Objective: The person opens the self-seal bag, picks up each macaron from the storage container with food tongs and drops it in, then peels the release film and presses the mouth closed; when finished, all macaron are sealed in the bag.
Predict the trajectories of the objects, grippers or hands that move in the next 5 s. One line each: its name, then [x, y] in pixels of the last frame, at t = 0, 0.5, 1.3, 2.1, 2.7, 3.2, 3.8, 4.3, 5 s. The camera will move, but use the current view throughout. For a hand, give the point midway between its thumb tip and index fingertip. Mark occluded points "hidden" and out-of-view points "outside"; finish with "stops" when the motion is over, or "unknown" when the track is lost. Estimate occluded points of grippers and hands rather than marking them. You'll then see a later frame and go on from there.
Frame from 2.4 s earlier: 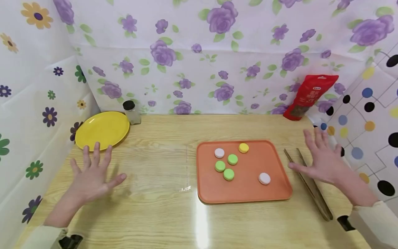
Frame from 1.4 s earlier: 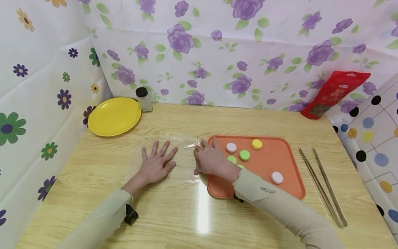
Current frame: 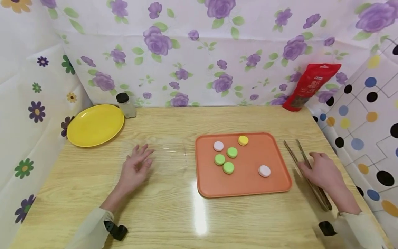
metal food tongs: [310, 175] [311, 174] [311, 185] [304, 182] [264, 163] [227, 155] [189, 153] [177, 156] [206, 153]
pale pink macaron: [264, 171] [264, 171] [264, 171] [262, 170] [225, 159] [191, 156] [155, 162] hidden hidden
right hand: [296, 157] [300, 163] [294, 180] [287, 176] [250, 161] [216, 154] [180, 154] [168, 159] [199, 153]

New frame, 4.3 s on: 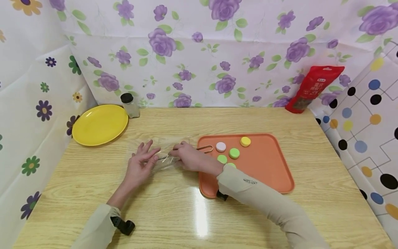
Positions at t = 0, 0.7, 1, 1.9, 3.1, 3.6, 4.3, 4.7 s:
metal food tongs: [180, 156] [209, 153] [259, 151] [282, 154] [276, 151] [245, 152] [205, 154] [191, 155]
yellow macaron: [246, 141] [246, 141] [246, 141] [246, 141] [239, 142] [208, 148] [169, 156] [157, 158]
right hand: [170, 159] [202, 153] [245, 150] [269, 151] [262, 149] [233, 151] [195, 153] [181, 155]

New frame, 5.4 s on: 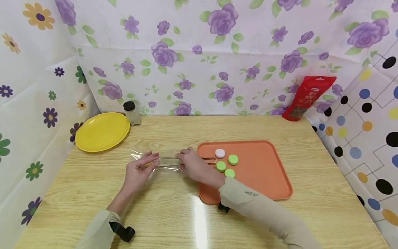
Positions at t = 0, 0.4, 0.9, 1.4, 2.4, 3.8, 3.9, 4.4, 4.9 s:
metal food tongs: [183, 162] [206, 160] [253, 159] [271, 165] [269, 167] [221, 157] [216, 157] [193, 162] [192, 163]
green macaron: [233, 160] [233, 160] [233, 160] [233, 160] [232, 159] [184, 158] [179, 159] [159, 167] [157, 170]
right hand: [175, 161] [195, 158] [238, 155] [255, 162] [254, 163] [210, 157] [204, 157] [185, 162] [185, 163]

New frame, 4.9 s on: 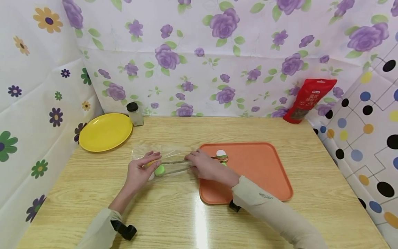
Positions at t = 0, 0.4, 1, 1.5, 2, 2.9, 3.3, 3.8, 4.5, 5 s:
metal food tongs: [193, 163] [226, 160] [269, 176] [269, 178] [269, 178] [223, 162] [203, 158] [194, 159] [211, 161] [251, 164]
green macaron: [230, 176] [230, 176] [230, 176] [230, 175] [230, 174] [186, 161] [168, 157] [162, 159] stops
right hand: [186, 163] [216, 160] [255, 175] [254, 177] [254, 176] [212, 161] [193, 157] [186, 159] [200, 160] [239, 164]

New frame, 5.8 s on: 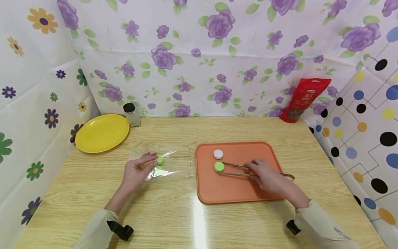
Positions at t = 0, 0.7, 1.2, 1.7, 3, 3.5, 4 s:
metal food tongs: [256, 172] [246, 169] [216, 163] [196, 169] [242, 160] [254, 161] [252, 162]
green macaron: [219, 167] [209, 165] [180, 165] [161, 177] [160, 182] stops
right hand: [244, 171] [233, 167] [206, 163] [188, 169] [229, 159] [243, 159] [239, 160]

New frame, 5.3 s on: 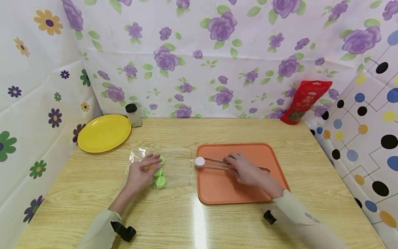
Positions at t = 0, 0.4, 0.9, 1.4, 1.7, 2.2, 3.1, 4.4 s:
metal food tongs: [234, 167] [214, 166] [201, 166] [201, 165] [203, 165] [232, 166] [308, 178] [303, 186]
pale pink macaron: [200, 162] [178, 166] [167, 167] stops
right hand: [222, 164] [202, 165] [191, 164] [190, 164] [194, 164] [220, 164] [293, 168] [270, 172]

